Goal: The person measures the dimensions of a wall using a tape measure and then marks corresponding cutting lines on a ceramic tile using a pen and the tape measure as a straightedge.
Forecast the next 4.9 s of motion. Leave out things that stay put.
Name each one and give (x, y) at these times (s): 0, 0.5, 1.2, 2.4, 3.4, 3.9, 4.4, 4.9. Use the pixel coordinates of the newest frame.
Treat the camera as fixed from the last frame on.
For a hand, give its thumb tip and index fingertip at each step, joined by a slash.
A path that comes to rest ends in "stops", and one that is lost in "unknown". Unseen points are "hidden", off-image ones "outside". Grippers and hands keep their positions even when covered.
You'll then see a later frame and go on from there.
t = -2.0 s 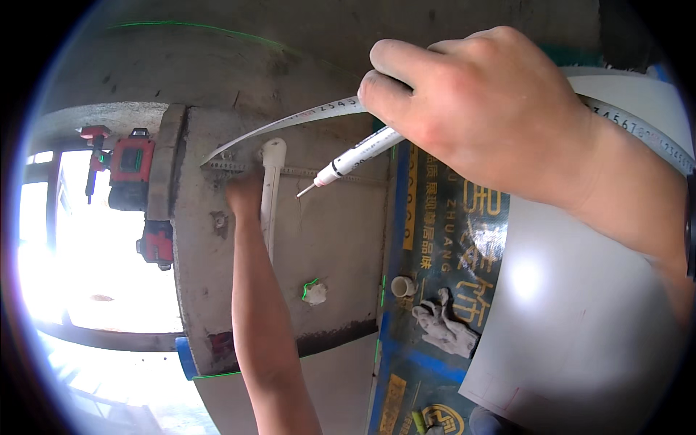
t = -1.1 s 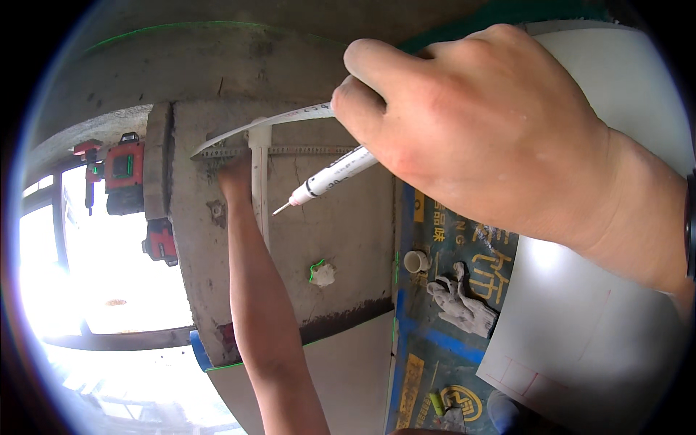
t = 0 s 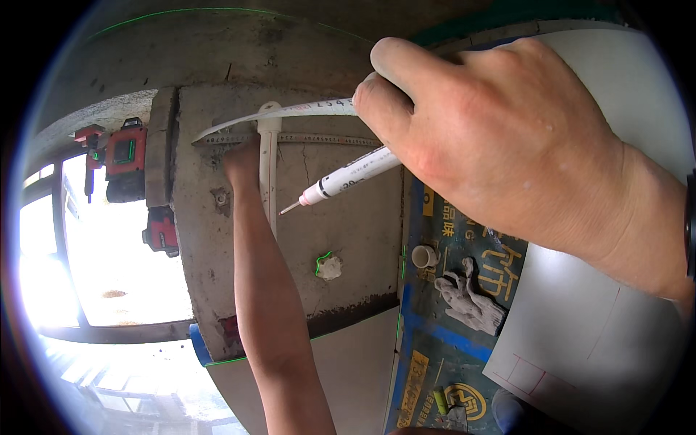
white marker pen: (359, 171) (360, 170) (361, 179) (355, 180) (356, 182) (345, 188) (340, 190) (355, 177)
left hand: (261, 146)/(258, 146) (265, 144)/(259, 143) (258, 146)/(257, 146) (259, 141)/(254, 144) (259, 131)/(260, 137) (264, 129)/(257, 143) (261, 131)/(255, 146) (267, 122)/(254, 120)
right hand: (421, 112)/(417, 104) (418, 111)/(404, 98) (422, 128)/(404, 105) (418, 123)/(394, 107) (414, 127)/(388, 111) (392, 134)/(368, 116) (397, 136)/(373, 118) (420, 122)/(396, 105)

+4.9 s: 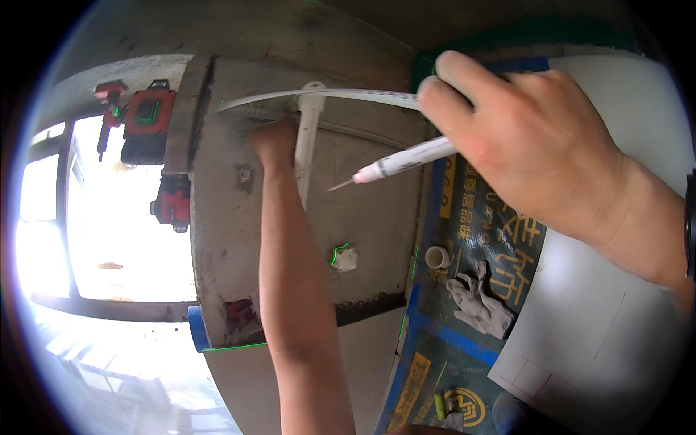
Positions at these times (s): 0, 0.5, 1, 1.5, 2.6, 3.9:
white measuring tape strip: (332, 92) (335, 47) hidden hidden (676, 276) hidden
white marker pen: (411, 159) hidden hidden hidden hidden (601, 242)
left hand: (296, 108)/(282, 105) (289, 118)/(294, 129) (79, 86)/(94, 95) unknown

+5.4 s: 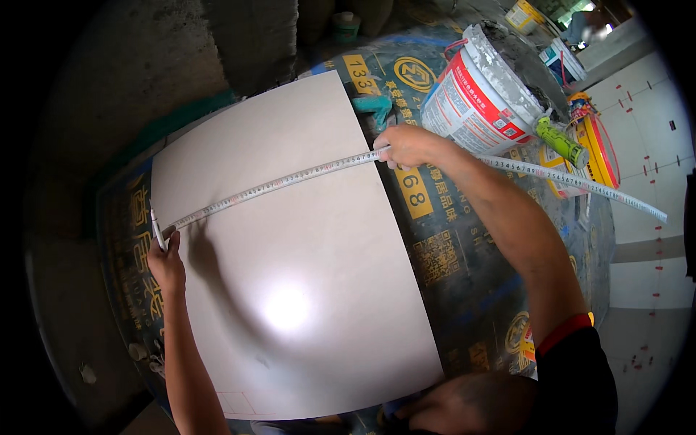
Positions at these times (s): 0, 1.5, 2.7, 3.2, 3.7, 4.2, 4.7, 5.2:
white measuring tape strip: (364, 158) (369, 157) (369, 155) (358, 155) (352, 158) (319, 167) (384, 247) (416, 301)
white marker pen: (158, 232) (191, 207) (165, 266) (163, 271) (184, 248) (200, 229) (205, 336) (218, 376)
left hand: (174, 233)/(171, 229) (210, 221)/(202, 221) (169, 279)/(177, 282) (171, 285)/(163, 271) (187, 257)/(185, 246) (201, 243)/(200, 241) (208, 350)/(203, 337) (219, 390)/(219, 379)
right hand: (383, 155)/(387, 160) (390, 158)/(390, 162) (384, 155)/(380, 159) (376, 157)/(375, 161) (397, 159)/(399, 159) (384, 155)/(381, 161) (445, 237)/(448, 237) (447, 299)/(446, 303)

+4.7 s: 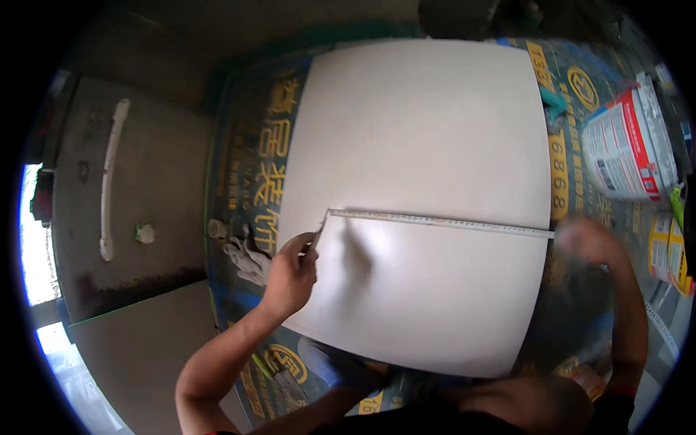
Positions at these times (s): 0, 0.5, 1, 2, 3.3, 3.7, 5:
white measuring tape strip: (517, 231) (522, 292) (522, 293) (495, 153) hidden hidden (154, 315)
white marker pen: (315, 238) (304, 282) (301, 281) (270, 360) (187, 295) (144, 363) (148, 164)
left hand: (313, 253)/(312, 239) (298, 296)/(304, 285) (296, 294)/(302, 284) (275, 364)/(277, 364) (191, 313)/(212, 300) (148, 376)/(144, 354) (183, 380)/(188, 395)
right hand: (569, 248)/(571, 250) (546, 304)/(542, 307) (541, 299)/(537, 305) (559, 219)/(554, 222) unknown

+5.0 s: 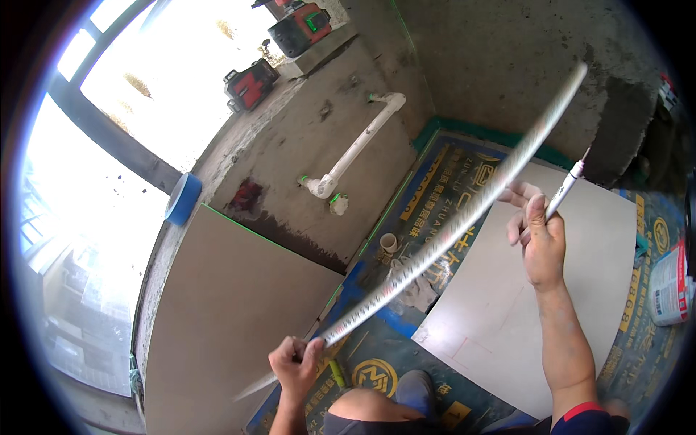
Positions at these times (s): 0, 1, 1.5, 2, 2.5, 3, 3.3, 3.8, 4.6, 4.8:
white measuring tape strip: (419, 264) (354, 348) (330, 345) (269, 319) (247, 290) (239, 292) stops
white marker pen: (563, 191) (453, 258) (452, 280) (455, 301) (459, 305) (458, 307) stops
left hand: (318, 340)/(306, 356) (352, 360)/(365, 352) (303, 366)/(313, 363) (232, 372)/(237, 368) (215, 348)/(219, 342) (208, 341)/(215, 330) (209, 340)/(217, 330) (214, 333)/(221, 325) stops
right hand: (542, 190)/(511, 203) (436, 262)/(436, 268) (438, 293)/(436, 302) (441, 312)/(439, 320) (446, 315)/(443, 324) (444, 315)/(443, 325) (445, 318)/(444, 327) stops

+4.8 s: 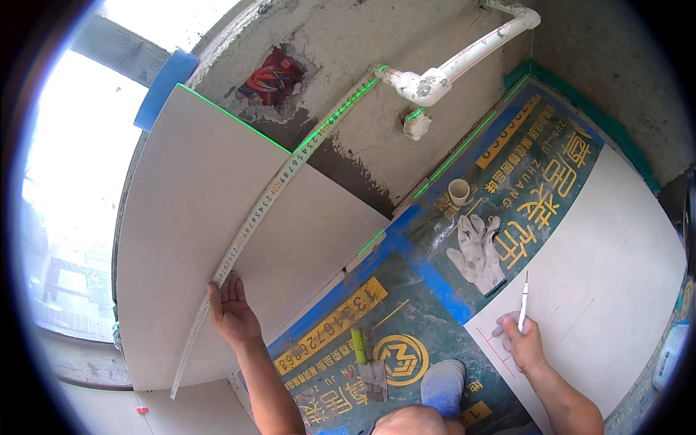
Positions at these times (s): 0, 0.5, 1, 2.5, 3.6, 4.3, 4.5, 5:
white measuring tape strip: (249, 228) (246, 235) (246, 235) (248, 232) (249, 205) (291, 136) (286, 141) (291, 144)
white marker pen: (523, 308) (521, 308) (521, 308) (517, 308) (501, 309) (507, 311) (509, 311) (515, 311)
left hand: (207, 289)/(217, 279) (207, 288)/(216, 278) (207, 288)/(216, 277) (208, 287)/(216, 276) (199, 299)/(205, 281) (298, 119)/(313, 118) (299, 115)/(316, 115) (303, 118)/(325, 119)
right hand: (506, 317)/(500, 325) (505, 318)/(499, 325) (504, 318)/(498, 325) (500, 319)/(494, 326) (486, 321)/(482, 329) (491, 323)/(487, 331) (493, 323)/(488, 331) (500, 322)/(494, 332)

